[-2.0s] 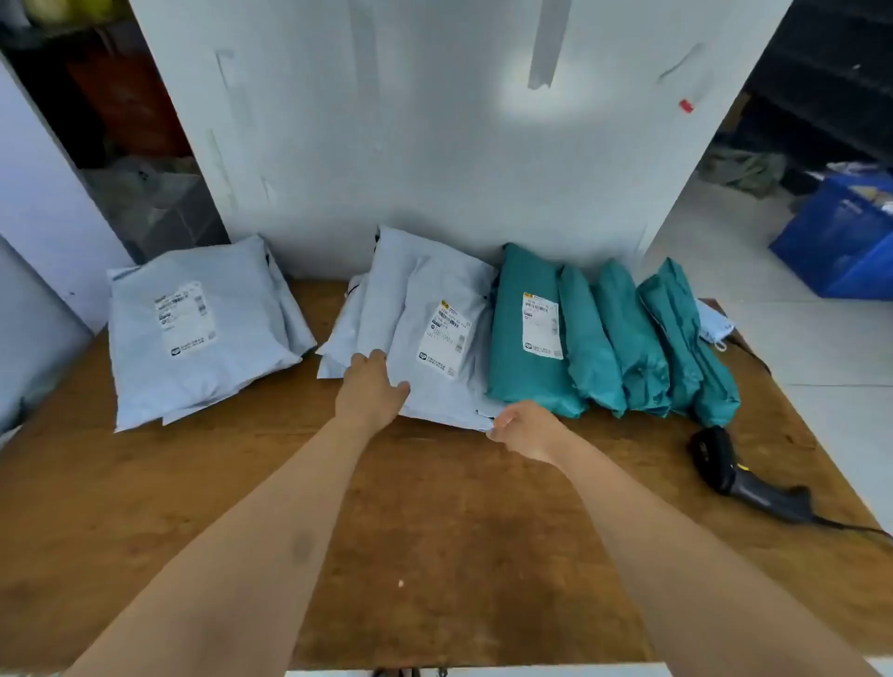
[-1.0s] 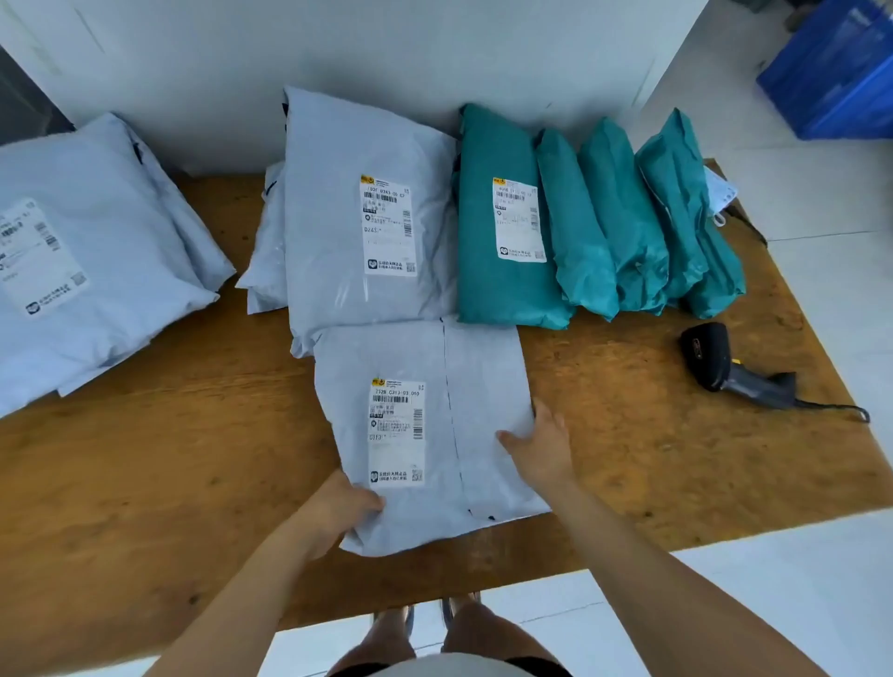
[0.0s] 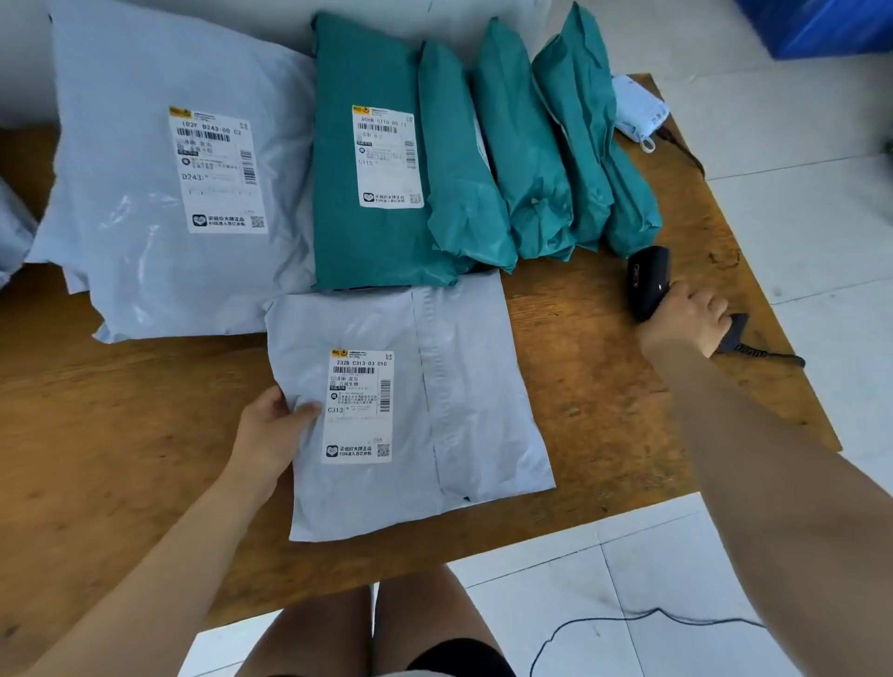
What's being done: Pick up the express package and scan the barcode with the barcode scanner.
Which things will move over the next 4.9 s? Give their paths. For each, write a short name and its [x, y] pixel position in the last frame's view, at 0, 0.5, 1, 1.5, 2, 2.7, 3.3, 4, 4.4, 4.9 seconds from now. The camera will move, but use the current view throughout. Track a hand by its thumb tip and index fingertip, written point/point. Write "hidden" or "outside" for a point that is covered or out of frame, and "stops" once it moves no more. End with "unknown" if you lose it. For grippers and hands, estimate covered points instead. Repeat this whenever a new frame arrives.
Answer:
grey mailer with vertical seam: [407, 408] [362, 440] [359, 442] [347, 456] [306, 470] [341, 478] outside outside outside outside
black handheld barcode scanner: [667, 303] [449, 399] [356, 514] [417, 446] [509, 366] [514, 398] stops
left hand: [322, 400]/[319, 390] [283, 438]/[282, 432] [265, 478]/[255, 489] [257, 478]/[255, 486] [177, 481]/[182, 475] [253, 453]/[255, 398] outside outside outside outside
right hand: [652, 328]/[687, 291] [435, 431]/[449, 409] [328, 557]/[327, 552] [373, 470]/[395, 449] [483, 395]/[525, 366] [427, 463]/[440, 444] outside unknown

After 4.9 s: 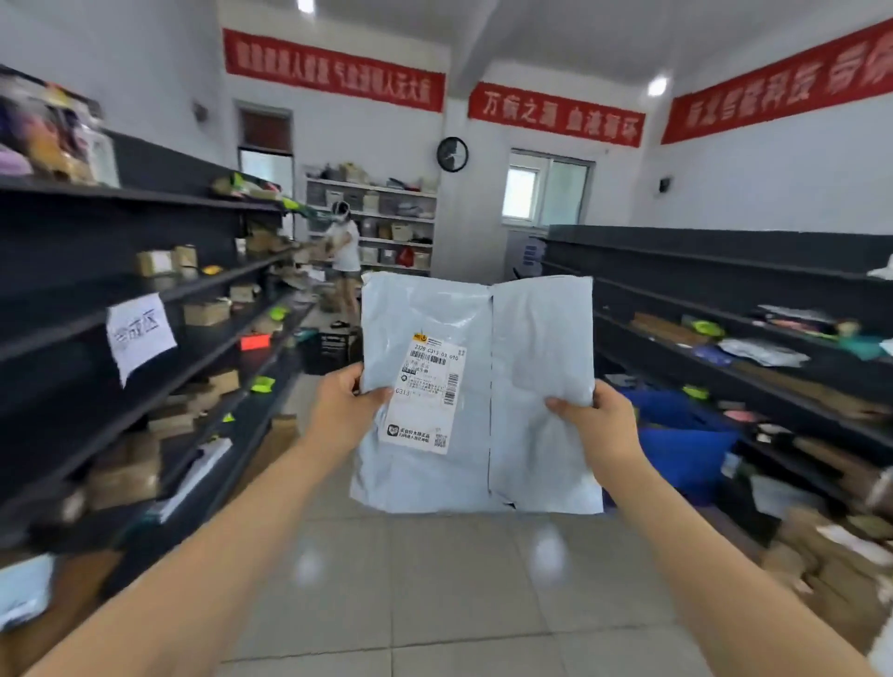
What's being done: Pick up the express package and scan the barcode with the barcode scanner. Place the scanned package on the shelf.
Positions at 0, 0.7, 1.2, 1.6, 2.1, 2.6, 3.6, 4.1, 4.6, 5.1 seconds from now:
grey mailer with vertical seam: [477, 394] [283, 302] [182, 287] [31, 295] outside outside hidden hidden hidden hidden
left hand: [385, 395]/[389, 389] [230, 309]/[238, 297] [129, 295]/[137, 281] outside outside [3, 361]/outside unknown
right hand: [546, 402]/[557, 396] [319, 299]/[320, 291] [205, 281]/[208, 276] [70, 284]/[68, 282] outside [26, 338]/[13, 337] unknown

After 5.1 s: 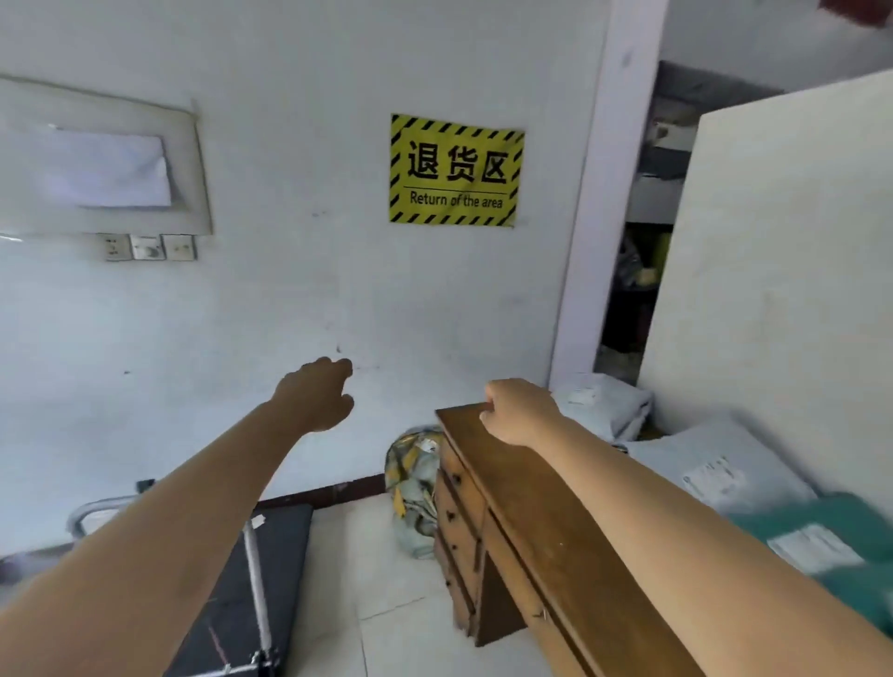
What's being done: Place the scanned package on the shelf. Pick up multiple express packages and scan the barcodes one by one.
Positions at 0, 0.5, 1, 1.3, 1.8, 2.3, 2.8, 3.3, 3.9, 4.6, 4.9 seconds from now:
black handheld barcode scanner: outside outside outside outside outside [658, 572] [635, 518] [644, 541] [649, 513] [634, 520] [603, 517]
large grey mailer: [712, 475] [712, 475] [712, 475] [712, 475] [700, 480] [631, 524] [632, 530] [543, 491] [525, 463] stops
flat square grey mailer: hidden hidden [675, 423] [675, 423] [675, 423] [675, 423] [675, 423] [675, 423] [675, 423] [627, 477] [610, 491]
left hand: [346, 391]/[345, 366] [516, 383]/[527, 369] [607, 451]/[606, 444] [640, 474]/[626, 459] [657, 495]/[657, 496] [593, 524]/[591, 527] [586, 511]/[588, 522] [506, 462]/[498, 468] [635, 468]/[623, 475] [583, 539]/[569, 558] [542, 511]/[541, 513]
right hand: [487, 408]/[492, 406] [594, 415]/[606, 415] [674, 495]/[687, 502] [688, 557]/[704, 569] outside [630, 556]/[638, 560] [613, 508]/[620, 507] [621, 528]/[626, 527] [624, 500]/[631, 504] [613, 506]/[620, 508] [584, 505]/[588, 508]

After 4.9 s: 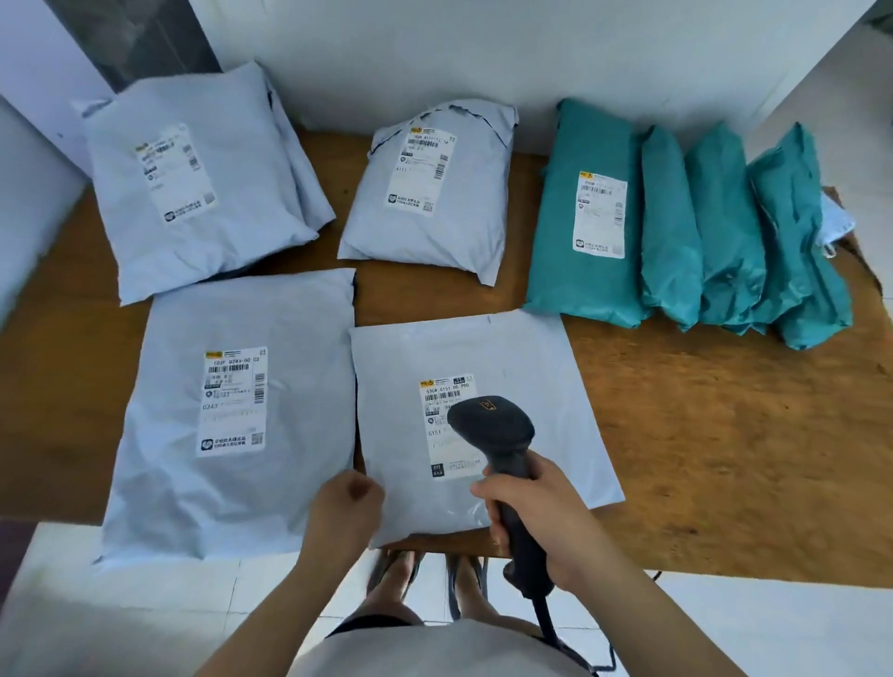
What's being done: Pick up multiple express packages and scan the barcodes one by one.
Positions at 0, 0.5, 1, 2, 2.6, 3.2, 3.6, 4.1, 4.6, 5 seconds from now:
black handheld barcode scanner: [508, 472] [497, 478] [495, 477] [499, 438] [563, 420] [502, 423] [486, 437] [489, 450] [507, 454] [552, 425]
flat square grey mailer: [477, 419] [473, 421] [473, 423] [222, 399] stops
plump grey mailer with folded flap: [435, 191] [435, 191] [435, 191] [435, 191] [436, 190] [439, 365] [444, 377] [445, 377] [447, 381] [357, 369]
left hand: [373, 491]/[380, 502] [400, 459]/[373, 469] [405, 454]/[380, 456] [321, 324]/[317, 316] [433, 223]/[423, 249] [421, 474]/[424, 486] [384, 383]/[361, 397] [409, 365]/[382, 389] [407, 373]/[387, 388] [282, 369]/[279, 351]
right hand: [471, 487]/[483, 486] [457, 498]/[464, 495] [454, 503]/[462, 498] [451, 453]/[465, 451] [523, 411]/[541, 414] [453, 429]/[468, 428] [438, 444]/[447, 438] [438, 464]/[454, 453] [453, 474]/[472, 468] [494, 434]/[513, 452]

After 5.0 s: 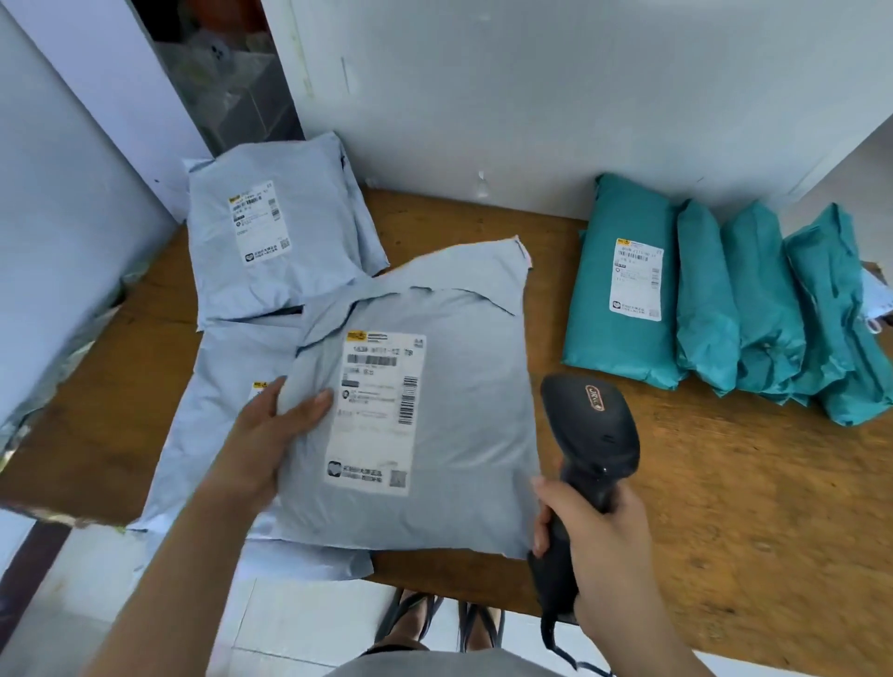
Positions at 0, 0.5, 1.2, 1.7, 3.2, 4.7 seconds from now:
black handheld barcode scanner: [585, 477] [500, 457] [417, 398] [476, 409] [562, 514] [551, 471]
plump grey mailer with folded flap: [414, 405] [284, 427] [171, 399] stops
padded grey mailer: [272, 230] [272, 230] [269, 222] [314, 223] [503, 447] [381, 435]
left hand: [346, 399]/[339, 383] [232, 386]/[194, 372] [261, 269]/[210, 284] [292, 230]/[279, 198] [465, 460]/[434, 446] [335, 410]/[310, 374]
right hand: [531, 479]/[549, 498] [450, 472]/[467, 469] [373, 424]/[386, 409] [421, 427]/[444, 422] [518, 521]/[532, 524] [502, 482]/[515, 489]

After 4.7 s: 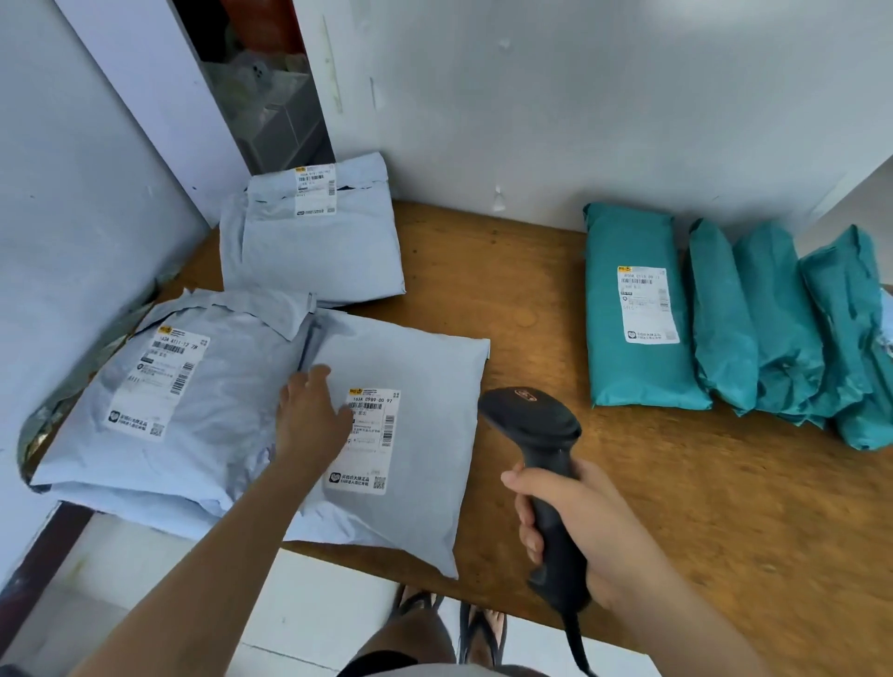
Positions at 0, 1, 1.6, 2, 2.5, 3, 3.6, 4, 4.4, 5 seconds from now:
black handheld barcode scanner: [546, 470] [492, 374] [690, 523] [672, 520] [663, 521] [662, 534] [574, 490] [490, 393] [460, 346] [459, 348]
grey mailer with label over flap: [321, 235] [333, 193] [575, 453] [573, 478] [584, 482] [588, 488] [387, 421] [387, 432] stops
small wrinkled grey mailer: [232, 244] [232, 244] [232, 244] [232, 244] [232, 244] [232, 244] [232, 244] [232, 244] [301, 225] [288, 206]
left hand: [346, 406]/[324, 371] [377, 237]/[368, 237] [599, 578]/[603, 611] [524, 492]/[486, 471] [515, 485]/[499, 485] [525, 475]/[511, 464] [324, 391]/[292, 353] [295, 269]/[280, 240] [282, 252]/[216, 246] [297, 199]/[283, 177]
right hand: [497, 477]/[510, 485] [450, 375]/[464, 380] [636, 509]/[652, 517] [628, 524]/[643, 529] [622, 527]/[635, 532] [618, 537]/[632, 540] [531, 496]/[544, 500] [450, 402]/[467, 411] [424, 352]/[439, 352] [426, 357]/[438, 354]

